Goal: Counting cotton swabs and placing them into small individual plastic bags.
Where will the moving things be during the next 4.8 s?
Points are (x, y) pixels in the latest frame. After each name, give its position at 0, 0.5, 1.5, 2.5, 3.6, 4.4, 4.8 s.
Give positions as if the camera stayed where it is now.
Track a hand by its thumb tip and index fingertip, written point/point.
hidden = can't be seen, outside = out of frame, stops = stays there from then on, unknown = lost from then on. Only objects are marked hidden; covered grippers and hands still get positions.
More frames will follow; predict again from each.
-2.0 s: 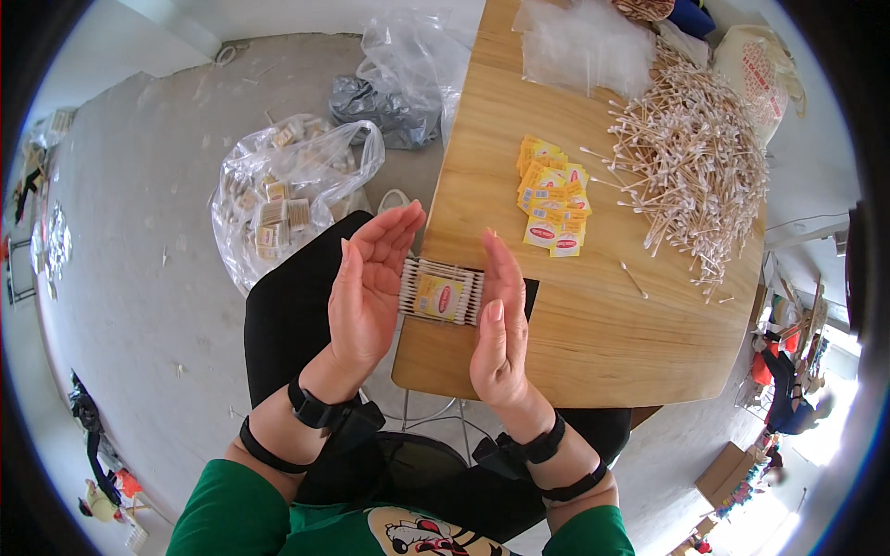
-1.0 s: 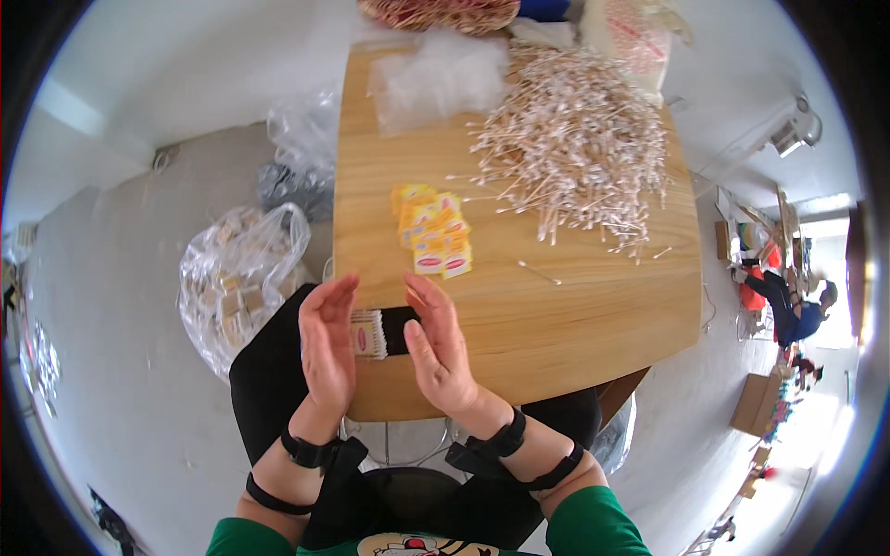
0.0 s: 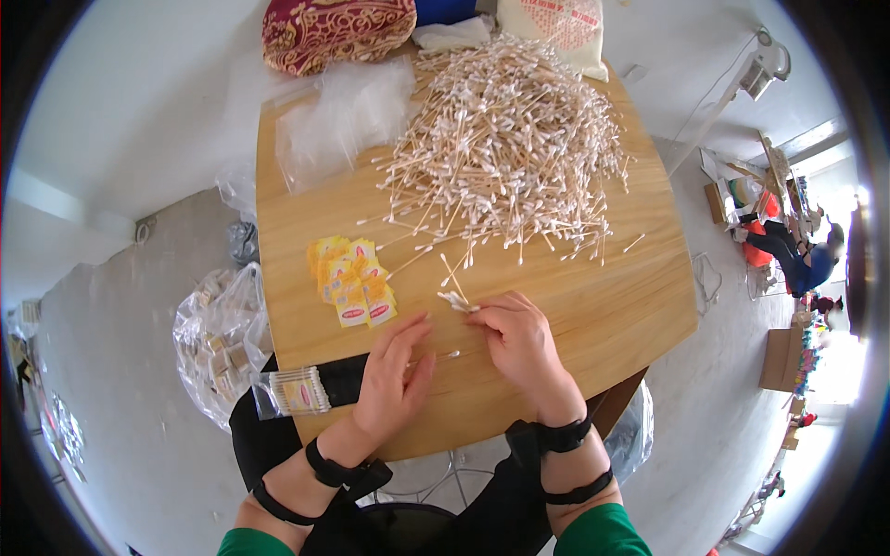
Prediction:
bunch of wooden cotton swabs: (462, 303) (453, 329) (453, 334) (438, 363) (436, 363) (439, 360) (441, 357)
left hand: (429, 360)/(428, 328) (430, 359)/(420, 324) (407, 350)/(412, 338) (412, 370)/(430, 357) (410, 350)/(418, 327) (415, 354)/(425, 332) (421, 358)/(429, 340)
right hand: (486, 322)/(474, 313) (485, 334)/(480, 315) (502, 323)/(505, 316) (498, 328)/(505, 326) (475, 325)/(476, 318) (461, 334)/(463, 329) (538, 291)/(538, 282)

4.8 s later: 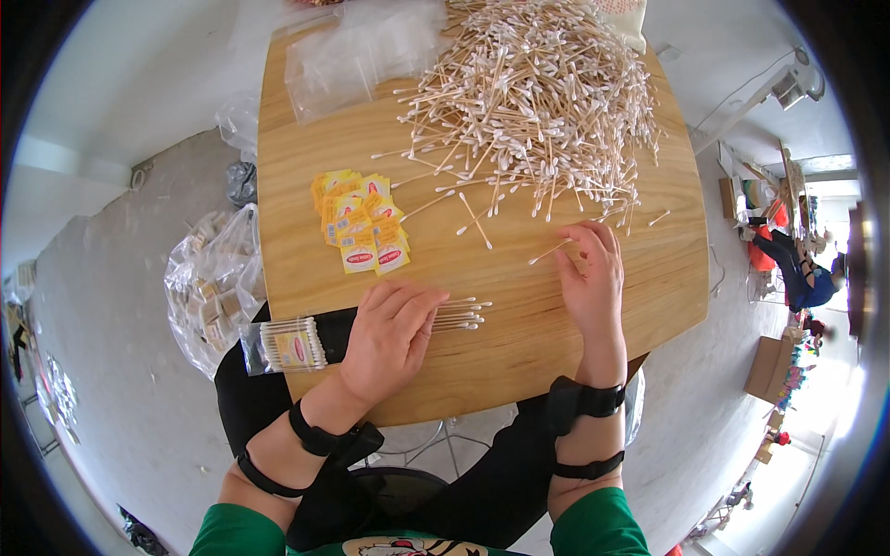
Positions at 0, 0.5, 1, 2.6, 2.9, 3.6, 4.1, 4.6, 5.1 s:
bunch of wooden cotton swabs: (453, 314) (451, 315) (451, 319) (453, 313) (452, 314) (432, 319) (429, 319) (437, 319) (437, 320)
left hand: (430, 314)/(442, 294) (431, 312)/(438, 291) (431, 306)/(435, 283) (432, 315)/(437, 293) (428, 307)/(431, 287) (387, 312)/(412, 257) (402, 324)/(429, 267) unknown
right hand: (559, 254)/(560, 243) (472, 269)/(474, 255) (484, 281)/(480, 273) (489, 223)/(505, 223) (513, 254)/(521, 254) (476, 308)/(455, 268) (513, 291)/(483, 287) (475, 329)/(473, 341) (475, 324)/(469, 331)

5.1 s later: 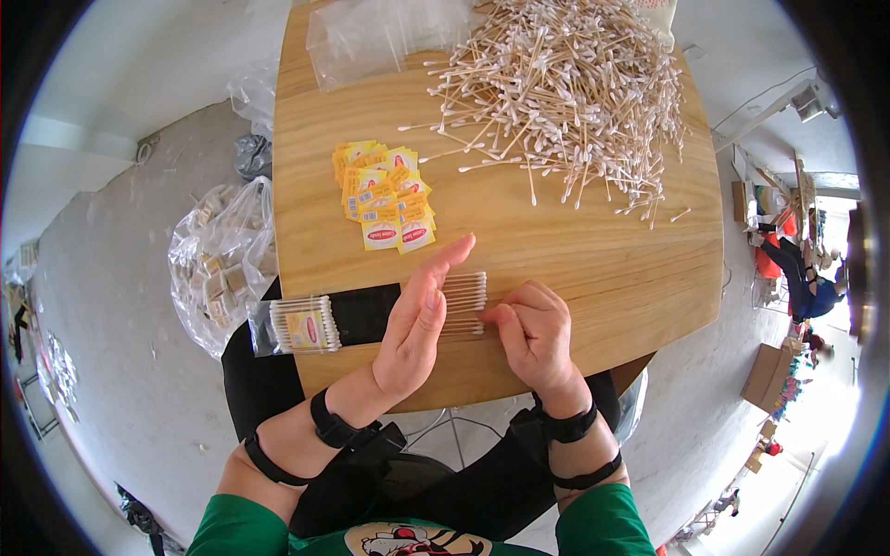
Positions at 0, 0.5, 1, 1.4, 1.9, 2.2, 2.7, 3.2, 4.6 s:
small plastic bag of swabs with yellow label: (296, 325) (296, 325) (296, 325) (296, 325) (320, 320) (328, 321) (330, 323) (307, 325) (303, 327)
bunch of wooden cotton swabs: (458, 303) (458, 304) (459, 304) (463, 299) (402, 306) (389, 311) (369, 313) (343, 320) (328, 322)
right hand: (497, 309)/(490, 317) (505, 296)/(488, 300) (502, 291)/(490, 290) (461, 329)/(474, 267) (418, 333)/(417, 275) (403, 336)/(399, 277) (382, 340)/(374, 280) (374, 327)/(369, 263) (369, 335)/(355, 255)

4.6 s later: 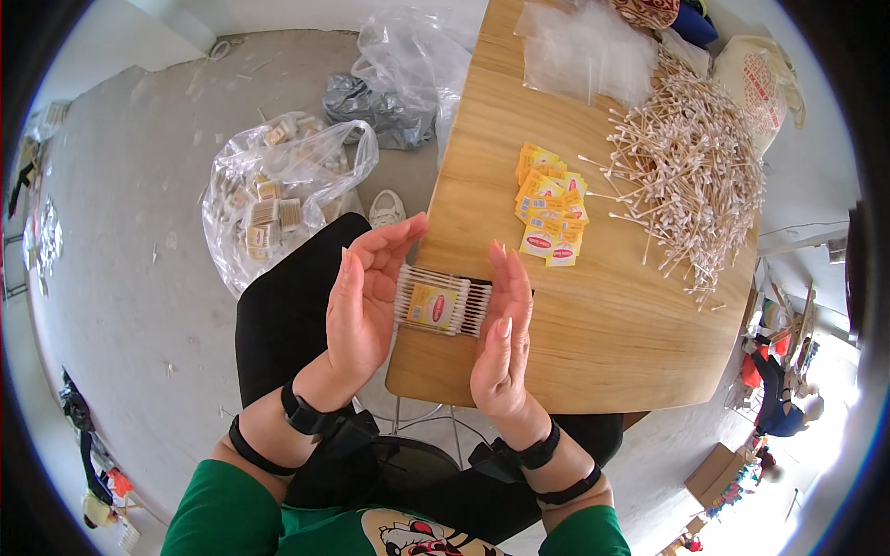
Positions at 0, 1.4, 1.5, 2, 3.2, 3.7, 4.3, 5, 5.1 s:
bunch of wooden cotton swabs: hidden hidden (652, 260) (596, 290) (576, 294) (576, 294) (570, 304) (572, 318) (571, 323)
left hand: (337, 248)/(405, 222) (563, 329)/(569, 307) (569, 326)/(579, 300) (561, 301)/(581, 265) (553, 291)/(558, 288) (549, 293)/(555, 287) (553, 298)/(555, 294) (556, 307)/(562, 304) (555, 313)/(561, 309)
right hand: (518, 332)/(516, 250) (668, 276)/(689, 262) (645, 273)/(669, 259) (620, 297)/(637, 275) (625, 296)/(631, 297) (598, 306)/(606, 303) (621, 307)/(631, 301) (620, 304)/(628, 297) (615, 303)/(622, 298)

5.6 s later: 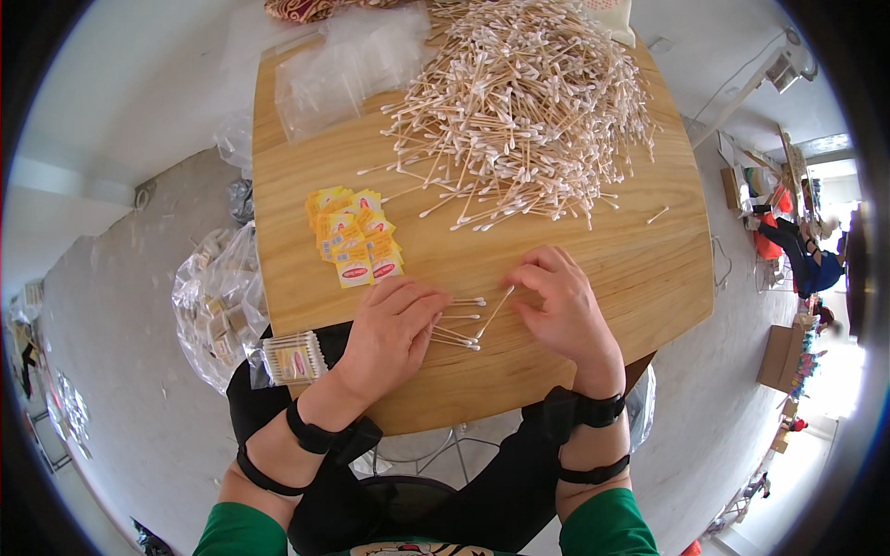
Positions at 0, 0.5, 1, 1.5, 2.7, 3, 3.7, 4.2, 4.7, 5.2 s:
bunch of wooden cotton swabs: (452, 325) (452, 333) (430, 366) (414, 356) (456, 331) stops
left hand: (430, 314)/(443, 300) (428, 322)/(450, 312) (432, 322)/(446, 305) (389, 342)/(426, 311) (441, 336)/(444, 304) (426, 313)/(435, 287) (419, 320)/(439, 293) (418, 316)/(439, 282) (427, 320)/(448, 295) (436, 321)/(449, 296)
right hand: (517, 297)/(516, 287) (541, 294)/(545, 287) (498, 252)/(504, 239) (511, 279)/(514, 270) (531, 281)/(532, 273) (477, 305)/(477, 296) (478, 273)/(483, 267) (478, 291)/(483, 289) (487, 275)/(498, 275) (553, 257)/(561, 246)

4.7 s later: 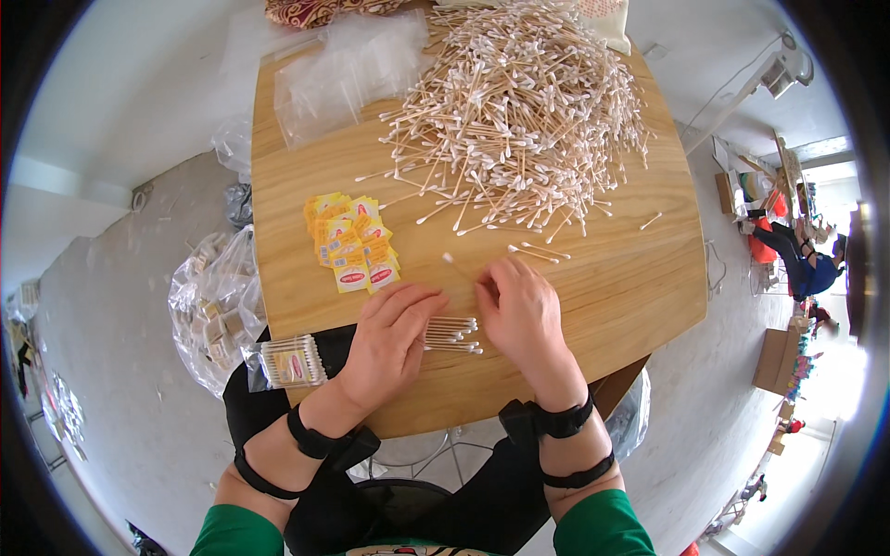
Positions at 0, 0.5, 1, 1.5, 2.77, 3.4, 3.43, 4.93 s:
left hand: (423, 325)/(443, 300) (431, 326)/(444, 301) (400, 305)/(414, 276) (427, 328)/(423, 301) (416, 309)/(409, 310) (413, 311)/(408, 314) (414, 312)/(408, 314) (409, 308)/(428, 284)
right hand: (482, 281)/(492, 281) (547, 263)/(555, 252) (464, 294)/(471, 287) (460, 318)/(462, 312) (455, 313)/(459, 311) (452, 317)/(459, 314) (451, 319)/(457, 316) (476, 249)/(478, 242)

